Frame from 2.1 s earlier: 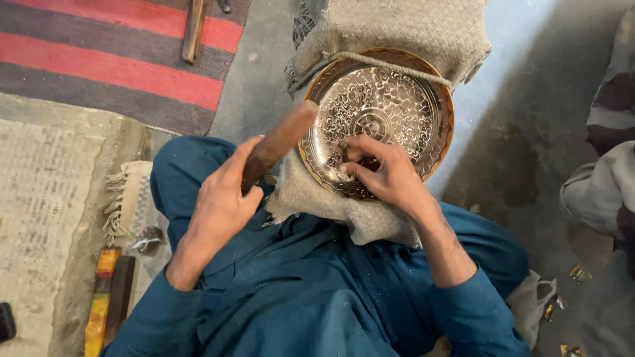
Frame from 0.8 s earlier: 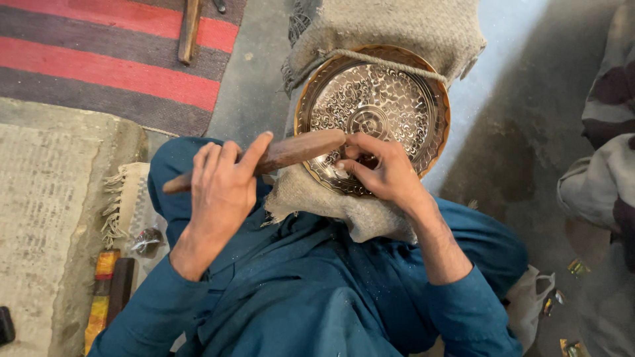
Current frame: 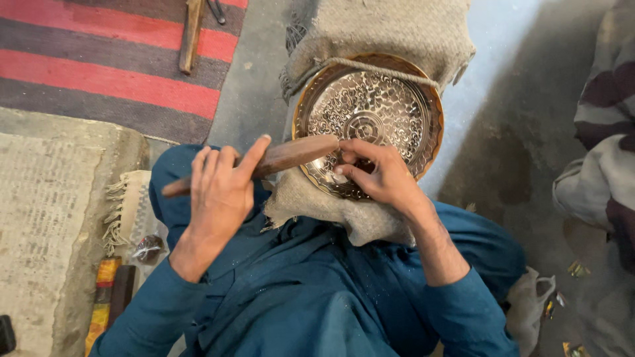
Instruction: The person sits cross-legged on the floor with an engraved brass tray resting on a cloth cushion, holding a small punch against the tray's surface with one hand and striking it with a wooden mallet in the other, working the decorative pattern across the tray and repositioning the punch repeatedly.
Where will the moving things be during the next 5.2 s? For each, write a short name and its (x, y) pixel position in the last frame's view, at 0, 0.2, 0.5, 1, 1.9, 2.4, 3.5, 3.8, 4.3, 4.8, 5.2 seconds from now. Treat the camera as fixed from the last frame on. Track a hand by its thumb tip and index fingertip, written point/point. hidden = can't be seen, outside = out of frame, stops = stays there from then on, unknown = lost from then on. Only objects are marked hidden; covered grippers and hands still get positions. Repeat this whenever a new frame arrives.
wooden mallet stick: (254, 166) (252, 169) (231, 176) (269, 159) (268, 142) (256, 142) (271, 127) (251, 131) (271, 138) (281, 123) (279, 124)
small metal punch: (340, 156) (339, 156) (364, 150) (353, 155) (351, 155) (349, 159) (350, 154) (351, 155) (361, 153) (357, 153) (355, 154)
left hand: (247, 178)/(263, 136) (245, 180)/(262, 140) (247, 197)/(235, 173) (255, 182)/(264, 141) (257, 163)/(275, 116) (253, 149)/(281, 113) (255, 148)/(278, 105) (248, 138)/(278, 103) (256, 166)/(266, 118) (264, 148)/(286, 96) (263, 140)/(290, 96)
right hand: (340, 171)/(339, 149) (340, 170)/(341, 148) (358, 163)/(361, 142) (347, 167)/(354, 145) (343, 167)/(354, 146) (342, 167)/(350, 147) (344, 167)/(353, 144) (344, 167)/(351, 146) (354, 163)/(360, 141) (349, 164)/(354, 142) (349, 164)/(355, 146)

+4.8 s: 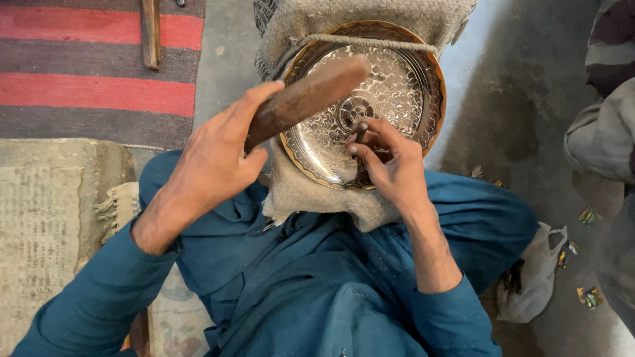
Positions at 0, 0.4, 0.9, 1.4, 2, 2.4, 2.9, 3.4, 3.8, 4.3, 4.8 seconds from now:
wooden mallet stick: (274, 116) (271, 118) (276, 120) (269, 124) (269, 123) (268, 121) (262, 124) (283, 126) (285, 112) (256, 108) (267, 115)
left hand: (259, 147)/(274, 85) (257, 139)/(280, 85) (258, 149)/(277, 87) (249, 134)/(283, 89) (250, 131)/(279, 89) (250, 133)/(279, 86) (249, 135)/(269, 80) (259, 157)/(279, 107) (262, 135)/(297, 79) (251, 115)/(290, 77) (269, 132)/(302, 70)
right hand: (354, 148)/(356, 123) (353, 148)/(357, 127) (353, 145)/(362, 124) (352, 144)/(361, 124) (352, 144)/(361, 121) (353, 144)/(359, 122) (352, 145)/(357, 123) (359, 150)/(371, 131) stops

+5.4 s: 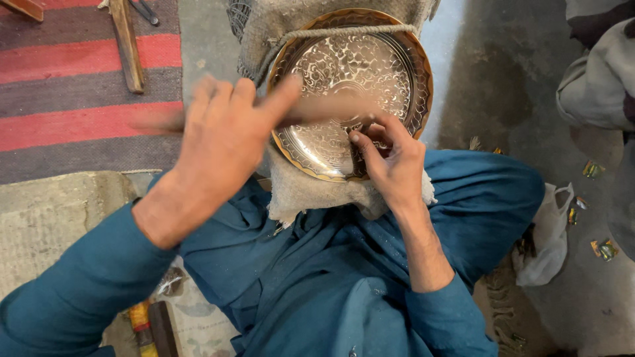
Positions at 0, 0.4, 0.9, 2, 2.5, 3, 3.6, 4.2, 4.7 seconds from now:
wooden mallet stick: (254, 114) (262, 111) (245, 104) (270, 96) (283, 84) (277, 93) (278, 93) (298, 92) (258, 96)
left hand: (263, 124)/(293, 69) (263, 124)/(289, 68) (254, 110)/(290, 67) (268, 112)/(308, 57) (263, 107)/(301, 51) (276, 105)/(320, 56) (279, 108)/(317, 55) (280, 110)/(316, 57) (273, 94)/(316, 61)
right hand: (357, 135)/(368, 115) (357, 135)/(365, 112) (355, 137)/(366, 114) (358, 141)/(370, 129) stops

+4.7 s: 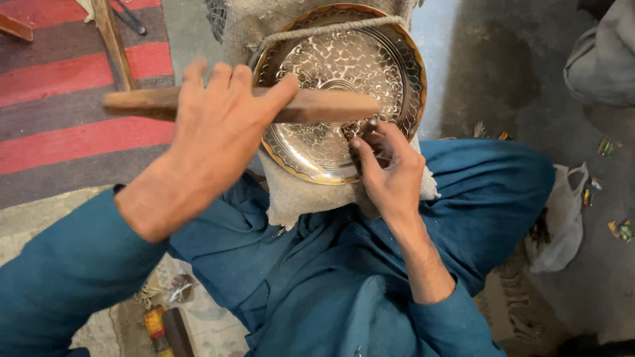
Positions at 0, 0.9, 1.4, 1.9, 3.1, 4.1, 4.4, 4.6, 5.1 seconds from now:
wooden mallet stick: (244, 104) (259, 150) (271, 125) (247, 141) (239, 137) (240, 148) (281, 264) (292, 298) (301, 258)
small metal punch: (367, 130) (345, 135) (348, 131) (350, 131) (348, 133) (380, 113) (481, 106) (475, 104) (435, 79)
left hand: (260, 100)/(301, 63) (248, 187)/(249, 138) (244, 163)/(259, 111) (238, 156)/(259, 110) (230, 151)/(256, 104) (230, 176)/(241, 124) (277, 299)/(283, 261) (285, 284)/(287, 261) (305, 169)/(287, 163)
right hand: (358, 140)/(368, 126) (343, 146)/(345, 123) (343, 145)/(348, 123) (344, 144)/(349, 120) (347, 146)/(346, 123) (374, 119)/(379, 105) (473, 103)/(481, 94) (464, 104)/(458, 105) (414, 65)/(412, 79)

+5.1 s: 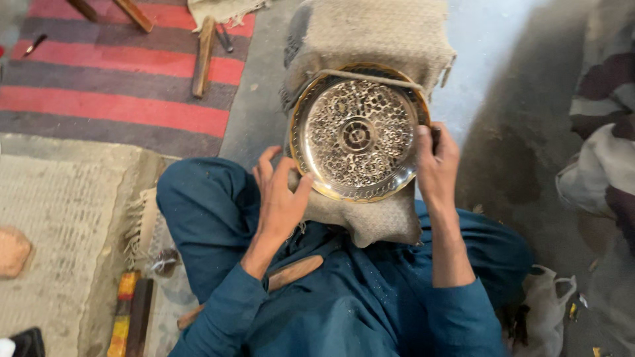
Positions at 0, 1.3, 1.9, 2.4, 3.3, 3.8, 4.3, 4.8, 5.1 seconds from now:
wooden mallet stick: (266, 285) (266, 285) (266, 285) (266, 285) (266, 285) (266, 285) (266, 285) (297, 251) (283, 258)
small metal punch: (435, 139) hidden hidden hidden (462, 48) (427, 84) (399, 113) (375, 138) (347, 155)
left hand: (310, 178)/(298, 168) (234, 155)/(235, 143) (238, 146)/(237, 136) (244, 146)/(244, 136) (436, 273)/(430, 262) (414, 272)/(432, 278) unknown
right hand: (420, 124)/(417, 135) (420, 337)/(436, 349) (417, 318)/(429, 327) (415, 309)/(426, 317) (450, 64)/(457, 56) unknown

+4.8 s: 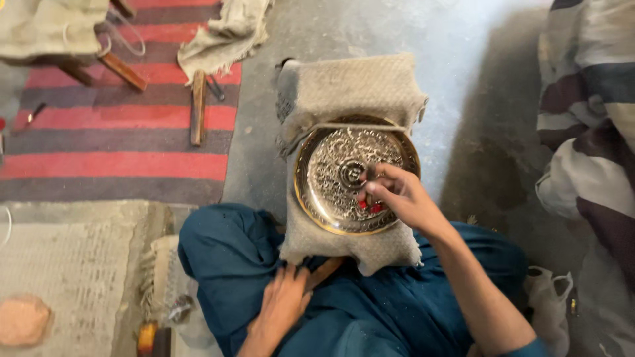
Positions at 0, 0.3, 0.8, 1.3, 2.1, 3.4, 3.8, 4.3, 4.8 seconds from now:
wooden mallet stick: (310, 284) (297, 294) (275, 242) (282, 220) (272, 219) (274, 208) (270, 208) (264, 220) (270, 211)
small metal punch: (371, 177) (347, 194) (335, 203) (331, 207) (334, 200) (333, 200) (334, 201) (335, 203) (345, 197)
left hand: (312, 296)/(308, 273) (302, 307)/(298, 286) (281, 264)/(274, 236) (277, 245)/(271, 197) (268, 242)/(265, 196) (264, 229)/(270, 188) (262, 229)/(268, 190) (257, 229)/(270, 191) (265, 236)/(262, 196)
right hand: (370, 191)/(365, 185) (348, 208)/(343, 191) (341, 213)/(333, 194) (338, 216)/(329, 197) (337, 212)/(332, 192) (338, 213)/(335, 194) (337, 212)/(333, 194) (339, 211)/(335, 196) (343, 207)/(342, 188)

